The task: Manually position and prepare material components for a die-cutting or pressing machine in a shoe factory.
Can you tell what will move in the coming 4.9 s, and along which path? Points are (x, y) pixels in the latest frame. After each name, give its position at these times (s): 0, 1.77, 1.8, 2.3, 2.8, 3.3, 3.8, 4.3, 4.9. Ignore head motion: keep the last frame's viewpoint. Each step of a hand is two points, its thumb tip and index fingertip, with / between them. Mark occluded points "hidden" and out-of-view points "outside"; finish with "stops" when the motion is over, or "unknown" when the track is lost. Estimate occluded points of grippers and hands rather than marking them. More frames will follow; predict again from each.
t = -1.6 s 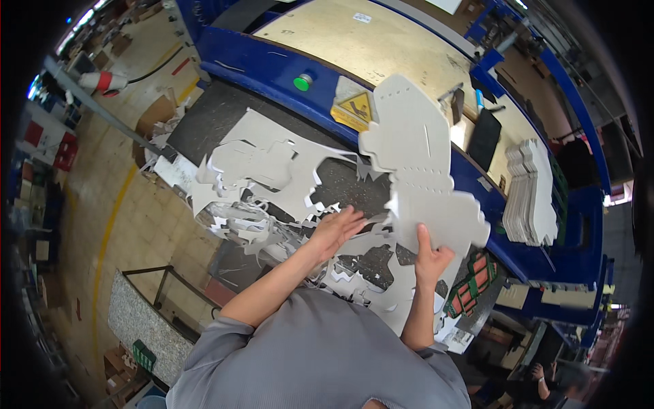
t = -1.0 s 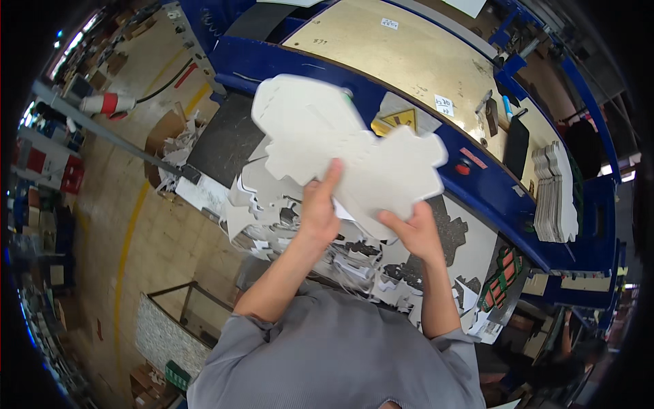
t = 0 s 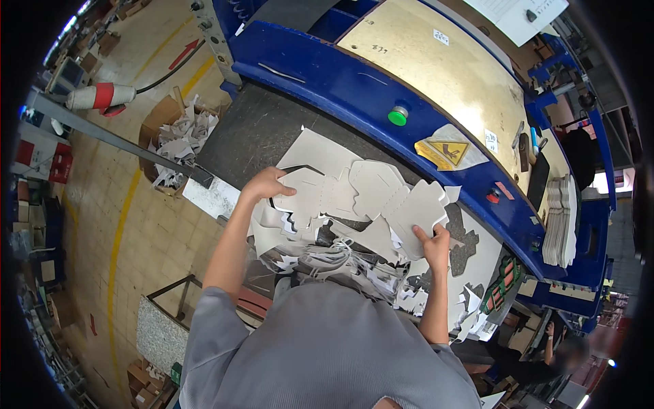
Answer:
white die-cut pieces: (401, 208) (336, 185) (336, 185) (335, 192) (593, 193) (567, 220) hidden hidden hidden
white die-cut pieces: (315, 194) (334, 189) (333, 189) (335, 195) (592, 196) (564, 221) hidden hidden hidden
large white scrap sheet with cutouts: (373, 245) (373, 245) (373, 245) (373, 245) (373, 245) (373, 245) (383, 247) (384, 253) (386, 248)
left hand: (294, 192)/(289, 182) (292, 186)/(291, 174) (293, 186)/(291, 174) (296, 186)/(294, 175) (306, 178)/(305, 160) (316, 261)/(337, 218) (291, 264)/(287, 225) (284, 279)/(277, 250) (333, 260)/(330, 251)
right hand: (417, 228)/(420, 224) (376, 208)/(389, 191) (372, 206)/(387, 190) (362, 207)/(371, 200) (579, 234)/(574, 230) (566, 269)/(549, 283) (491, 285)/(507, 288) (474, 277)/(487, 280) (478, 282)/(476, 282)

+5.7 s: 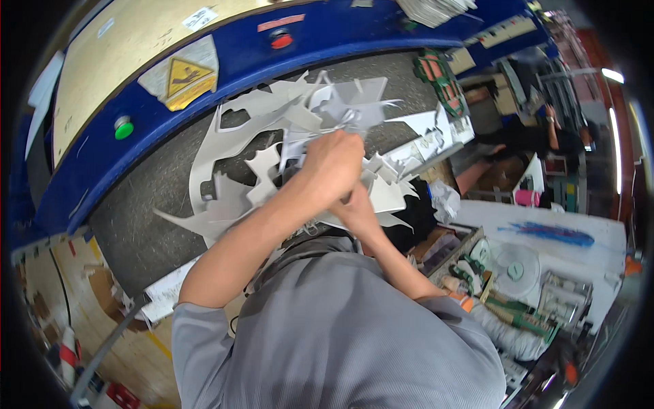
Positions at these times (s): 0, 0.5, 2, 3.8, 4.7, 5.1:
large white scrap sheet with cutouts: (286, 153) (294, 159) (168, 374) hidden hidden hidden
green and red cutting die: (440, 82) (440, 82) (440, 82) (440, 82) (436, 112) (422, 119)
left hand: (362, 155)/(345, 158) (367, 217)/(355, 196) (179, 389)/(183, 396) (182, 281)/(186, 278) (314, 165)/(319, 165) (283, 193)/(287, 189)
right hand: (323, 192)/(329, 177) (326, 194)/(331, 174) (144, 406)/(134, 408) (381, 119)/(382, 121) (447, 112)/(424, 104) (432, 124)/(405, 120)

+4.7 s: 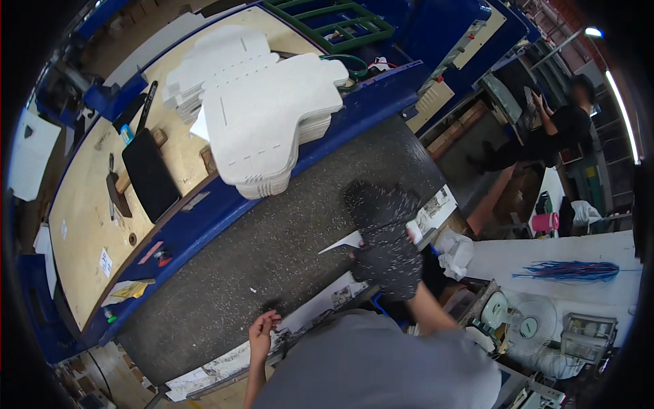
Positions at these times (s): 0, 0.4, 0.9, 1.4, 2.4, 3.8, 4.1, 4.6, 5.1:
green and red cutting die: (386, 237) (362, 259) (91, 335) (73, 256) (76, 274) stops
pointed white paper scrap: (345, 242) (345, 242) (345, 242) (345, 242) (361, 192) (159, 397) hidden hidden hidden
sliding press table with worn white edge: (312, 307) (312, 307) (279, 322) (257, 287) (282, 261) stops
left hand: (267, 317)/(273, 312) (247, 340)/(251, 335) (246, 365)/(246, 363) (225, 344)/(224, 345) (336, 212)/(319, 191) outside (155, 401)/(157, 404) (334, 276)/(334, 272) (422, 196)/(420, 193)
right hand: (402, 229)/(370, 228) (378, 261)/(348, 259) (97, 341)/(95, 300) (80, 296)/(70, 280) (373, 212)/(381, 190) (263, 325)/(259, 320) (285, 342)/(287, 333) (405, 207)/(409, 200) (429, 151)/(426, 158)

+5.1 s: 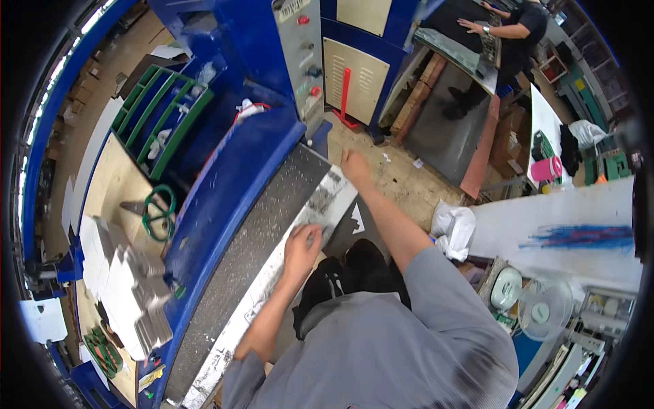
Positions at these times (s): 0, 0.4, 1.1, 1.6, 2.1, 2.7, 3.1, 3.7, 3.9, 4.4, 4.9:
dark gray cutting board: (245, 251) (245, 251) (264, 263) (266, 272) (251, 271) (246, 260) (257, 262) (250, 259) (250, 257) (246, 265) (258, 268)
sliding press table with worn white edge: (271, 271) (271, 271) (275, 279) (278, 283) (276, 286) (279, 297) (280, 296) (251, 318) stops
left hand: (316, 229)/(315, 226) (302, 217)/(311, 213) (306, 186)/(324, 179) (322, 190)/(331, 192) (276, 291)/(279, 285) (292, 292)/(298, 287) (333, 277)/(335, 287) (358, 204)/(357, 197) (356, 206)/(356, 198) (359, 204)/(358, 197) (372, 193)/(370, 189)
right hand: (346, 155)/(349, 160) (339, 169)/(345, 184) (342, 174)/(348, 182) (342, 183)/(348, 189) (341, 173)/(345, 183) (361, 179)/(359, 183) (372, 188)/(374, 196) (367, 195)/(370, 202) (366, 197)/(370, 203) (367, 171)/(367, 184) (329, 164)/(334, 179)

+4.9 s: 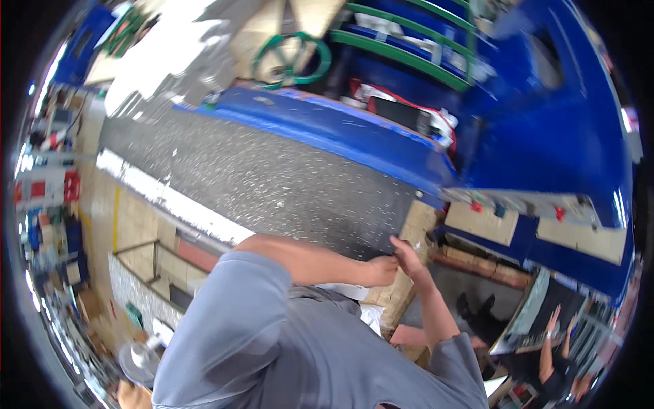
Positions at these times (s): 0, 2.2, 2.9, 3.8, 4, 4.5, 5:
dark gray cutting board: (266, 184) (237, 168) (241, 168) (255, 154) (250, 155) (244, 149) (251, 155)
flat white paper scrap: hidden hidden hidden hidden hidden (216, 204) (190, 199)
left hand: (377, 278)/(381, 273) (237, 199)/(245, 181) (238, 203)/(242, 185) (248, 253)/(230, 245) (227, 230)/(210, 226) (202, 197)/(170, 189) (169, 202)/(166, 200)
right hand: (398, 234)/(383, 239) (398, 225)/(394, 229) (399, 224)/(395, 230) (393, 225)/(387, 229) stops

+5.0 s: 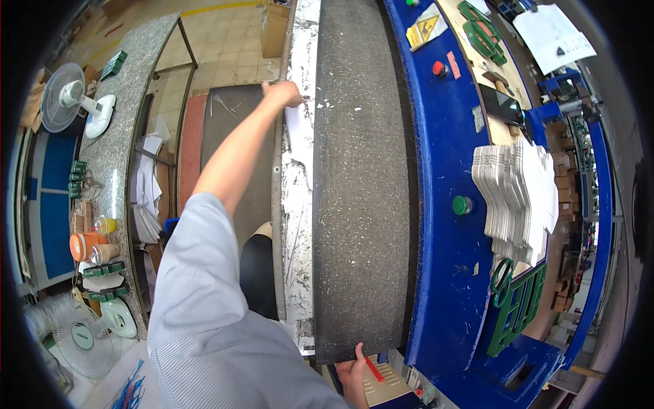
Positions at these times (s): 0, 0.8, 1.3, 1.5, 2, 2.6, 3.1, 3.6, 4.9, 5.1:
dark gray cutting board: (358, 185) (347, 194) (338, 151) stops
left hand: (292, 104)/(289, 97) (317, 233)/(301, 234) (306, 271)/(292, 268) (282, 202)/(269, 183) (286, 210)/(271, 199) (274, 96)/(274, 101) (309, 20)/(307, 24) (310, 27)/(305, 32) (307, 13)/(305, 18) outside

